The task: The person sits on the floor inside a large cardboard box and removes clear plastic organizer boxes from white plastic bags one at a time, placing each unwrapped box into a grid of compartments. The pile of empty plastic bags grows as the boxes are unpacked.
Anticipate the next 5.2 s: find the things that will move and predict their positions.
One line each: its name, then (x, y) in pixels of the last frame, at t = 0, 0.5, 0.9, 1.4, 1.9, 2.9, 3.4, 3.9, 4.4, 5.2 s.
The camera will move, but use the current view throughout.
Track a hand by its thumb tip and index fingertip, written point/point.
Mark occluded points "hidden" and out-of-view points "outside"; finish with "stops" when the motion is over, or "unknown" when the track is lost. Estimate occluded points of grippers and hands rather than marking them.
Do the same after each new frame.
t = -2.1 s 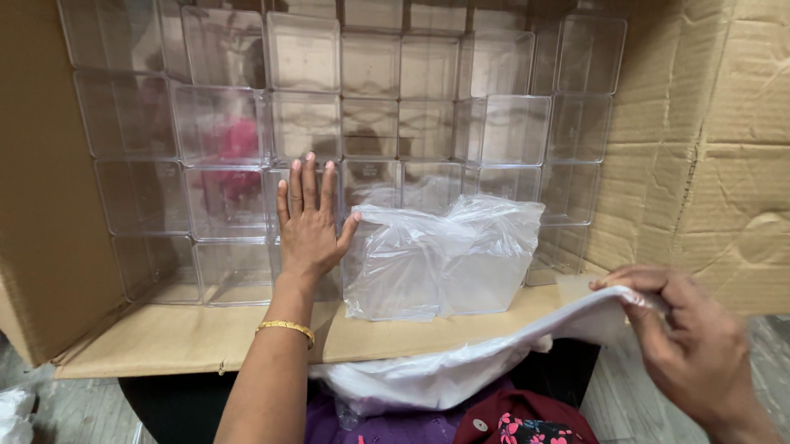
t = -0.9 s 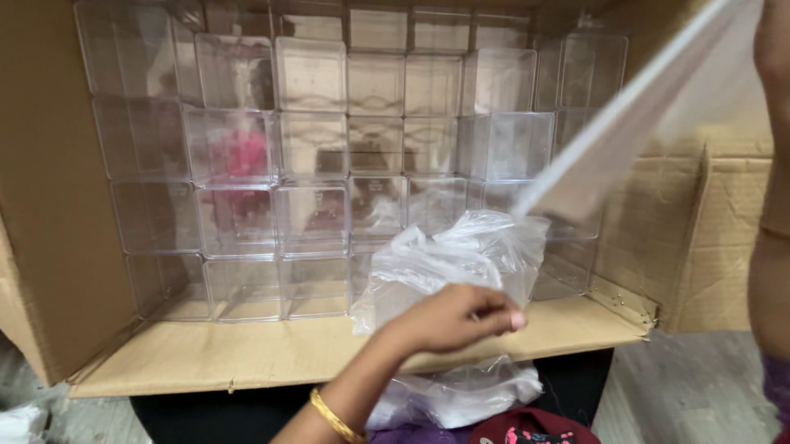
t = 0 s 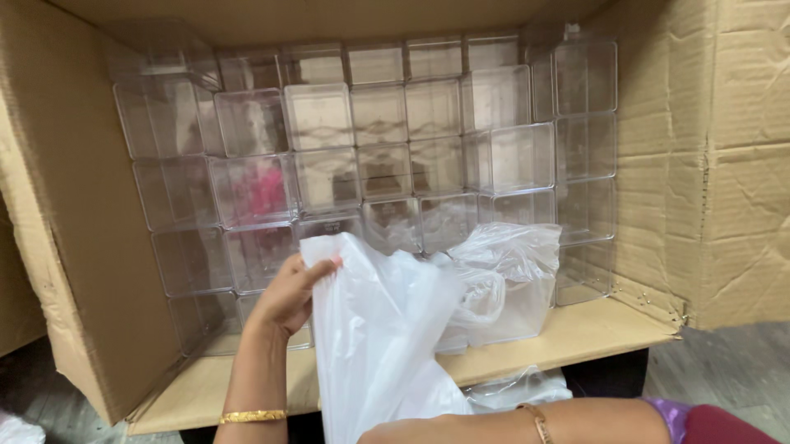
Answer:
bunch of white plastic bags: (377, 339) (366, 335) (375, 338) (373, 345) (369, 346) (364, 355) (361, 352) (321, 357) (326, 349) (321, 341)
clear plastic box: (327, 180) (327, 180) (327, 180) (327, 180) (327, 180) (327, 180) (327, 180) (327, 180) (327, 180) (341, 235)
thin translucent plastic bag: hidden hidden hidden hidden hidden hidden (381, 308) (348, 268) (345, 279) (354, 279)
left hand: (337, 261)/(344, 255) (324, 269)/(333, 270) (341, 250)/(338, 235) (340, 260)/(335, 257) (319, 246)/(321, 244) (326, 249)/(331, 253) (317, 252)/(334, 264) (291, 236)/(287, 222) (291, 239)/(299, 238) (287, 232)/(301, 241)

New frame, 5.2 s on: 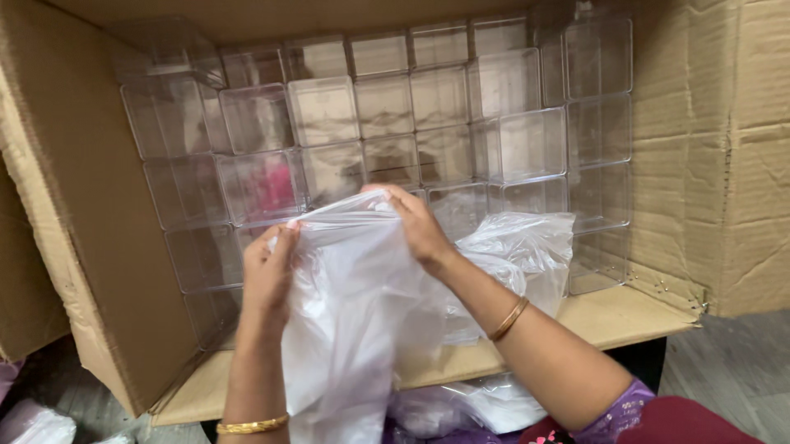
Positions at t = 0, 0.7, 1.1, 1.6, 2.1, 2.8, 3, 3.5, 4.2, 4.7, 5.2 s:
bunch of white plastic bags: (333, 333) (259, 256) (354, 262) (388, 262) (373, 263) (296, 253) (283, 262) (262, 281) (292, 260) (309, 264) (293, 273)
clear plastic box: (349, 228) (360, 281) hidden hidden hidden hidden hidden hidden hidden hidden hidden
clear plastic box: (323, 111) (323, 111) (323, 111) (323, 111) (323, 111) (335, 123) (381, 145) (385, 188) (425, 260) hidden hidden
thin translucent plastic bag: (364, 271) (363, 299) hidden hidden hidden hidden hidden hidden hidden hidden hidden
thin translucent plastic bag: hidden hidden hidden hidden (392, 233) (363, 221) (395, 222) (396, 247) (444, 308) stops
left hand: (296, 226)/(311, 234) (325, 142)/(336, 170) (362, 107)/(384, 125) (380, 173)/(377, 173) (345, 157)/(365, 180) (299, 127)/(300, 111) (334, 146)/(343, 141) (354, 167)/(356, 166) (342, 153)/(359, 159) (356, 176)/(348, 160) (362, 165)/(363, 172)
right hand: (384, 194)/(365, 189) (362, 286)/(350, 277) (393, 183)/(385, 172) (416, 182)/(410, 180) (430, 167)/(425, 194) (392, 123)/(380, 104) (426, 139)/(420, 132) (421, 165)/(399, 185) (451, 278)/(427, 273) (389, 207)/(387, 207) (409, 168)/(399, 167)

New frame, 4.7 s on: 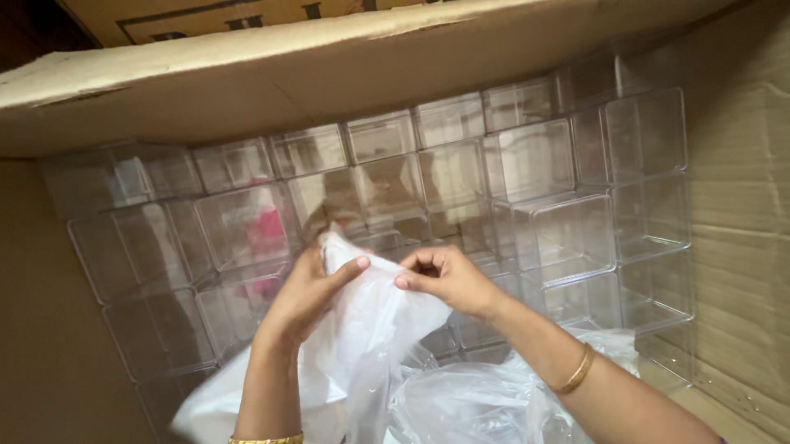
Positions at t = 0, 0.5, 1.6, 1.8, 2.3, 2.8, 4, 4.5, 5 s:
bunch of white plastic bags: (315, 364) (297, 378) (273, 383) (275, 385) (231, 370) (230, 387) (238, 394) stops
clear plastic box: hidden hidden (408, 252) (411, 273) (375, 372) (327, 413) hidden hidden hidden
clear plastic box: (380, 137) (380, 137) (380, 137) (380, 137) (380, 137) (380, 137) (374, 146) (409, 257) (406, 271)
thin translucent plastic bag: hidden (381, 296) (411, 307) (407, 316) (370, 381) (337, 428) hidden hidden hidden
left hand: (361, 258)/(350, 233) (366, 241)/(367, 245) (365, 243)/(372, 258) (366, 260)/(376, 275) (354, 235)/(344, 253) (292, 261)/(281, 231) (302, 281)/(297, 257) stops
right hand: (400, 283)/(397, 281) (418, 237)/(407, 235) (455, 216)/(441, 218) (441, 235)/(427, 243) (399, 297)/(364, 295) (288, 443)/(300, 424) (421, 163)/(404, 97) (430, 235)/(410, 216) (473, 139)/(451, 86)

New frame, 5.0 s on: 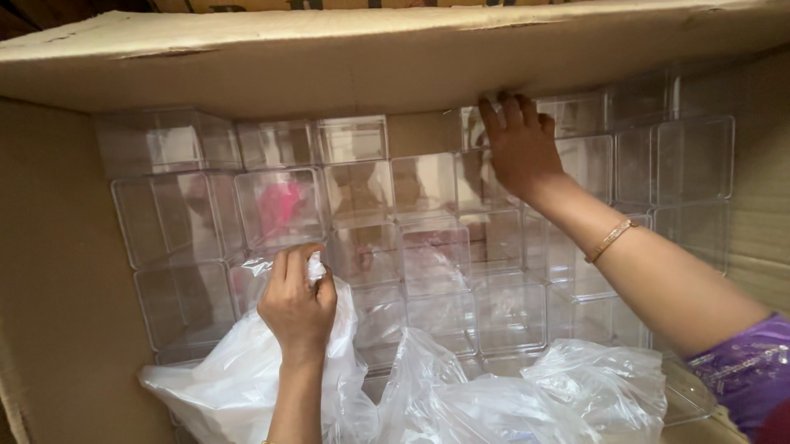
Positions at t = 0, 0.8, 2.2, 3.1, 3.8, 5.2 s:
bunch of white plastic bags: (241, 376) (237, 379) (271, 360) (280, 362) (281, 358) (278, 341)
clear plastic box: (434, 257) (434, 257) (413, 276) (407, 293) (408, 295) (457, 256)
clear plastic box: (491, 127) (437, 222) (418, 252) (432, 282) (434, 288) (441, 237)
left hand: (318, 273)/(317, 247) (312, 267)/(310, 246) (338, 279)/(404, 271) (369, 272)/(423, 283) (376, 280)/(418, 283) (339, 217)/(376, 230)
right hand: (501, 149)/(487, 94) (450, 261)/(432, 227) (441, 237)/(426, 203) (446, 340)/(412, 228) (446, 351)/(420, 237) (408, 310)/(401, 262)

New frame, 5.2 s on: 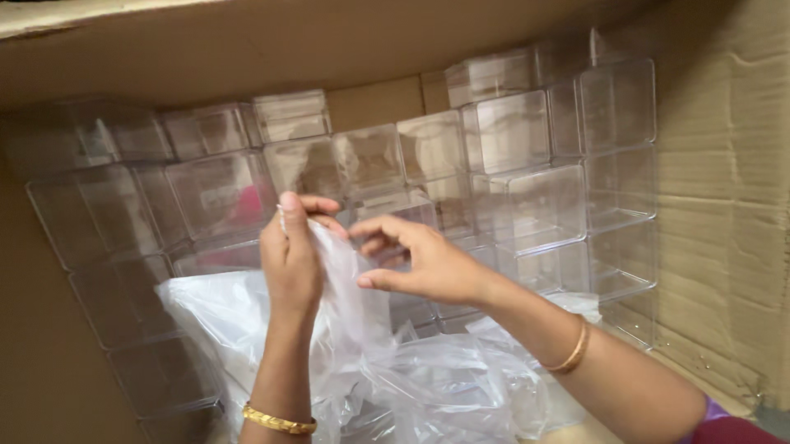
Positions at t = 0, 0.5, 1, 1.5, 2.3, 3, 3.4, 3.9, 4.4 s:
bunch of white plastic bags: (241, 327) (237, 346) (224, 332) (249, 337) (244, 330) (187, 284) (224, 328) (283, 312) (263, 325)
clear plastic box: (389, 207) (389, 207) (389, 207) (391, 227) (402, 212) (324, 396) (402, 435) hidden hidden
thin translucent plastic bag: hidden (365, 293) (393, 300) (387, 283) (391, 278) (318, 371) (374, 428) (408, 410) (408, 410)
thin translucent plastic bag: hidden hidden hidden hidden hidden hidden hidden (368, 273) (383, 287)
left hand: (289, 199)/(331, 209) (338, 220)/(332, 228) (337, 242)/(337, 262) (342, 205)/(343, 200) (350, 189)/(345, 196) (224, 147)/(229, 138) (280, 150)/(303, 181) (339, 203)/(350, 203) (346, 206)/(364, 224)
right hand: (368, 283)/(359, 237) (396, 238)/(384, 231) (499, 238)/(484, 246) (444, 204)/(427, 189) (440, 180)/(425, 182) (369, 379)/(363, 341) outside/(390, 398) (392, 240)/(389, 237) (419, 214)/(411, 233)

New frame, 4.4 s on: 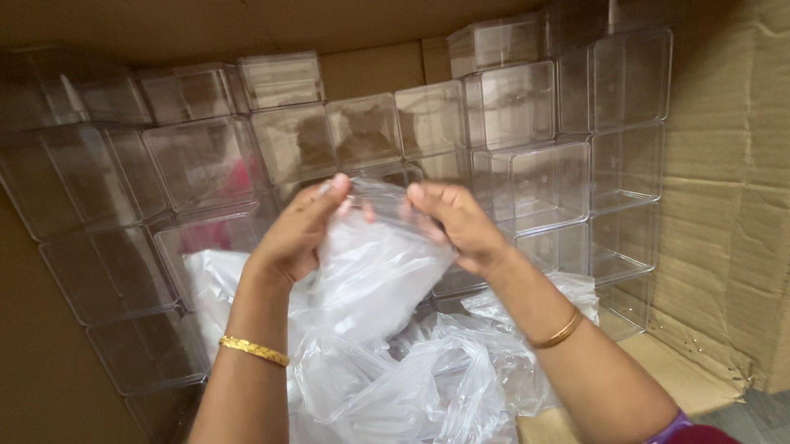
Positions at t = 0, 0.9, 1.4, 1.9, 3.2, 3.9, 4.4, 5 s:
bunch of white plastic bags: (253, 302) (241, 313) (230, 310) (166, 341) (216, 329) (217, 336) (199, 332) (198, 307)
clear plastic box: (385, 179) (400, 213) (369, 208) (369, 208) (375, 229) (375, 239) (374, 224) (376, 182)
thin translucent plastic bag: (377, 265) (389, 269) (373, 271) (356, 311) (383, 326) (384, 336) (376, 335) (353, 297)
left hand: (340, 182)/(358, 201) (351, 197)/(359, 213) (324, 192)/(330, 190) (365, 268)/(324, 179) (390, 284)/(331, 199) (395, 288)/(333, 204) (378, 276)/(320, 191) (346, 207)/(345, 190)
right hand: (416, 191)/(406, 211) (447, 180)/(435, 187) (444, 187)/(433, 212) (397, 222)/(410, 235) (401, 264)/(368, 189) (401, 292)/(364, 184) (389, 274)/(359, 175) (372, 213)/(361, 205)

